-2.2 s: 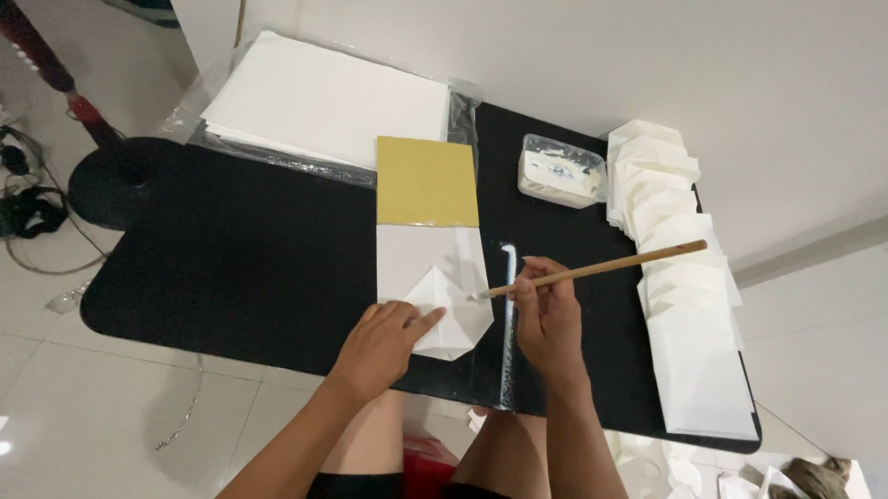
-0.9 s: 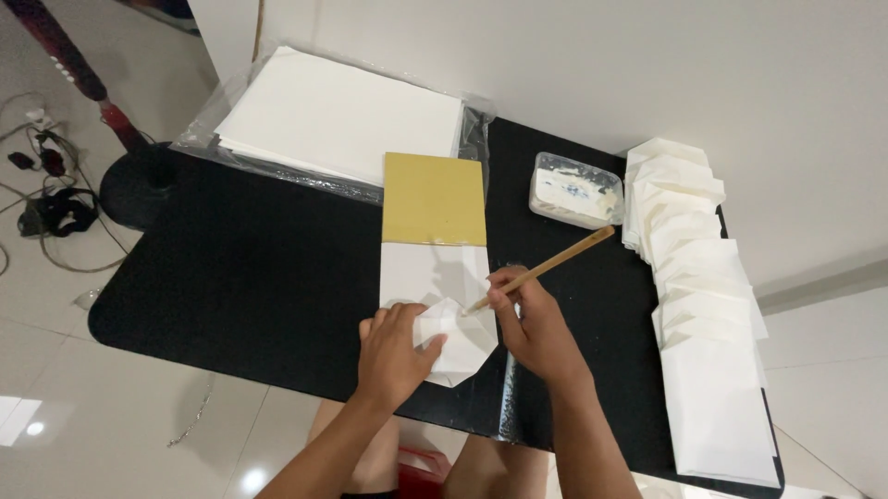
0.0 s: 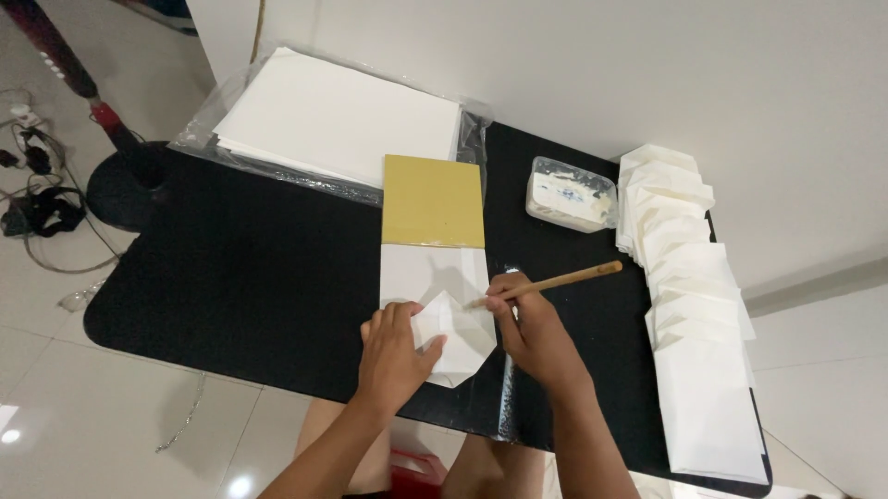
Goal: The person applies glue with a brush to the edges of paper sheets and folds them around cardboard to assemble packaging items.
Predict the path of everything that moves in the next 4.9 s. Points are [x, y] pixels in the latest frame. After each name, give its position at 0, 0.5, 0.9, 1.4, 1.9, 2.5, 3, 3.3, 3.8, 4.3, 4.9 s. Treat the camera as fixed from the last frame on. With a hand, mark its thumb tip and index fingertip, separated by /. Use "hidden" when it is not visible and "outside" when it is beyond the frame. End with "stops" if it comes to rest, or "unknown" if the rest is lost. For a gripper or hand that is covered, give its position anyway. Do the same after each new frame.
wooden glue brush: [544, 284] [553, 271] [522, 304] [530, 297] [556, 280] [622, 279] [613, 233] [596, 243] stops
white folded paper bag: [436, 309] [436, 310] [431, 311] [432, 314] [435, 314] [433, 316] [432, 311] [431, 313] [426, 319] [424, 322] [415, 335]
yellow cardboard template: [433, 207] [433, 207] [433, 207] [433, 207] [433, 207] [433, 207] [433, 207] [433, 207] [433, 207] [433, 207] [419, 229]
left hand: [440, 339]/[419, 309] [440, 339]/[418, 308] [441, 342]/[418, 309] [444, 347]/[402, 294] [444, 346]/[406, 295] [443, 347]/[411, 298] [441, 339]/[418, 294] [438, 342]/[416, 298] [427, 349]/[419, 323] [408, 368]/[426, 355] [418, 393]/[419, 382]
right hand: [487, 295]/[485, 288] [499, 295]/[494, 282] [469, 304]/[460, 293] [470, 311]/[472, 304] [500, 299]/[498, 288] [570, 244]/[572, 238] [586, 212]/[593, 209] [575, 262]/[625, 230] [474, 358]/[477, 310] [458, 361]/[437, 348] [433, 399]/[432, 353]

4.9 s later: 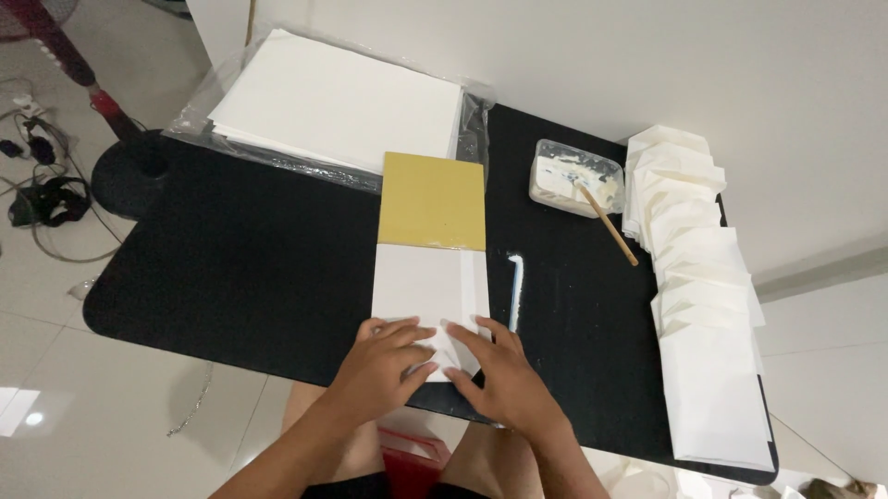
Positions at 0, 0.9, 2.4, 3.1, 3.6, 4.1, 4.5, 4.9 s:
wooden glue brush: [608, 223] [631, 216] [623, 288] [576, 334] [565, 339] [589, 359] [571, 369] [581, 373]
white folded paper bag: [430, 312] [433, 300] [434, 293] [439, 290] [441, 294] stops
yellow cardboard template: [433, 207] [431, 194] [431, 182] [429, 188] [436, 190] stops
left hand: [433, 368]/[434, 359] [447, 373]/[452, 343] [440, 379]/[449, 372] [457, 408]/[443, 318] [449, 413]/[444, 321] [449, 390]/[439, 325] stops
right hand: [449, 374]/[447, 329] [630, 207]/[627, 204] [600, 287]/[605, 272] [536, 342]/[530, 340] [528, 347]/[525, 353] [544, 363]/[537, 359] [532, 375]/[526, 377] [535, 372]/[528, 371]

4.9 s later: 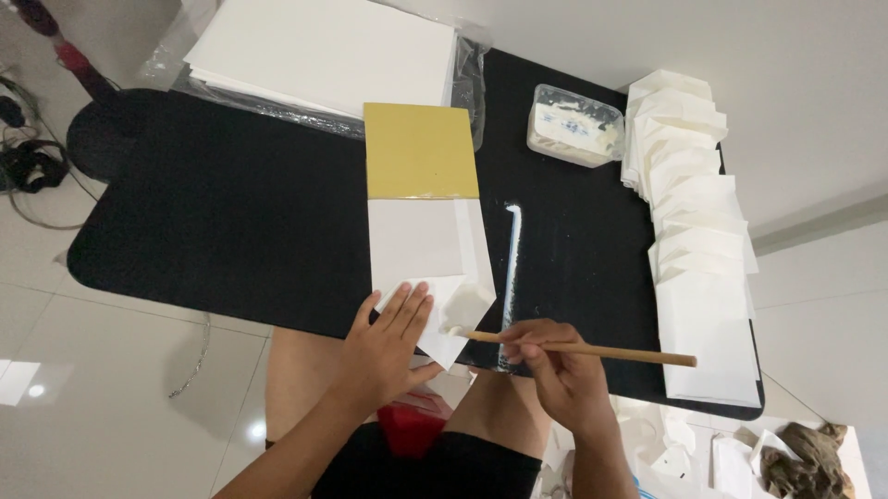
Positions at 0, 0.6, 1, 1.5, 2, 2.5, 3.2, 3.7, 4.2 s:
wooden glue brush: [576, 347] [613, 345] [577, 346] [568, 324] [550, 324] [607, 338] [594, 395] [573, 408] [608, 396]
left hand: [440, 362]/[431, 299] [437, 363]/[430, 301] [428, 366]/[432, 303] [420, 370]/[409, 307] [420, 370]/[398, 309] [424, 365]/[398, 308] [428, 371]/[401, 309] [429, 371]/[402, 309] [441, 375]/[410, 302]
right hand: [528, 348]/[522, 346] [566, 349]/[561, 346] [539, 351]/[526, 345] [545, 328]/[536, 321] [526, 326]/[516, 320] [575, 333]/[553, 331] [552, 386]/[546, 375] [527, 396]/[523, 384] [561, 374]/[554, 359]

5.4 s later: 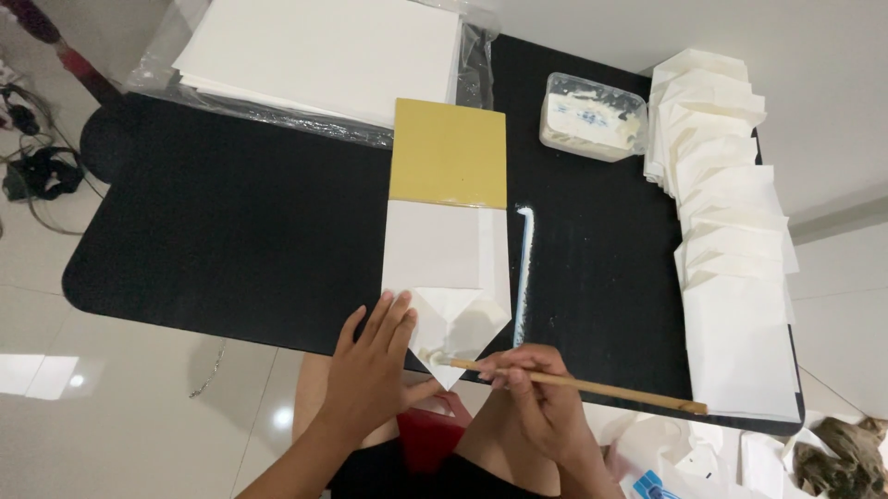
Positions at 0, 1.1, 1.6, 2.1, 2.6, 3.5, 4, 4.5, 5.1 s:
wooden glue brush: [570, 384] [584, 378] [573, 380] [598, 381] [610, 380] [608, 370] [629, 372] [625, 379] [561, 369]
right hand: [514, 374]/[507, 358] [529, 378]/[504, 388] [515, 375]/[507, 367] [539, 376]/[530, 365] [551, 382]/[538, 369] [551, 373]/[540, 364] [565, 372]/[554, 364] [565, 380]/[549, 368] [508, 372]/[493, 363]

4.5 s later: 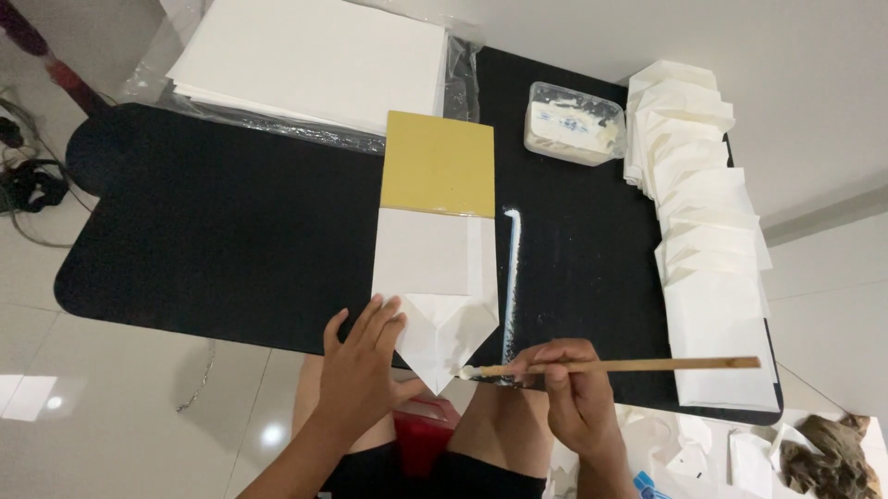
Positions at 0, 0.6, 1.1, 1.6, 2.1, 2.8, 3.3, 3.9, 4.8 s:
wooden glue brush: [610, 366] [547, 362] [578, 364] [558, 350] [565, 365] [568, 358] [584, 360] [598, 350] [670, 337]
white folded paper bag: [436, 287] [441, 289] [436, 289] [435, 289] [436, 289] [435, 289] [434, 288] [433, 291] [423, 301]
right hand: [554, 369]/[539, 359] [500, 364]/[486, 357] [523, 363]/[512, 359] [512, 361]/[495, 360] [515, 364]/[503, 358] [514, 356]/[502, 359] [527, 352]/[514, 350] [545, 353]/[530, 347] [602, 301]/[592, 287]

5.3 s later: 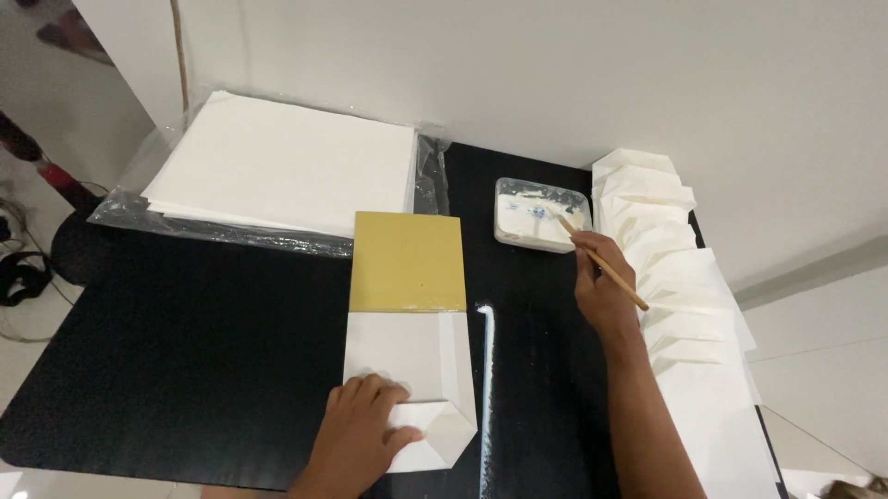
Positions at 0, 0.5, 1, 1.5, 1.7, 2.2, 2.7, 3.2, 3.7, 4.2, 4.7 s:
wooden glue brush: [599, 261] [574, 265] [569, 255] stops
white folded paper bag: [409, 388] [406, 388] [403, 377] [404, 389] [404, 396] [399, 447] [360, 437] [411, 413] [410, 413] [373, 382] [254, 418]
yellow cardboard template: [408, 266] [408, 266] [408, 266] [389, 285] [381, 349] [383, 376] [429, 413] [532, 439] [537, 437] [588, 420] [438, 395]
left hand: [419, 431]/[407, 398] [410, 448]/[420, 430] [422, 465]/[427, 409] [424, 483]/[425, 421] [419, 475]/[423, 429] [390, 469]/[387, 486] [352, 448]/[349, 445] [405, 417]/[412, 418] [406, 419]/[410, 423] [290, 383]/[296, 389] [144, 412]/[150, 415]
right hand: [581, 250]/[575, 238] [561, 263]/[571, 239] [501, 322]/[513, 306] [457, 248]/[476, 247] [540, 253]/[465, 277] [392, 326]/[425, 266] [518, 347]/[544, 377] [620, 427]/[611, 458] [623, 427]/[612, 455] [695, 438]/[682, 468] [515, 346]/[511, 351]

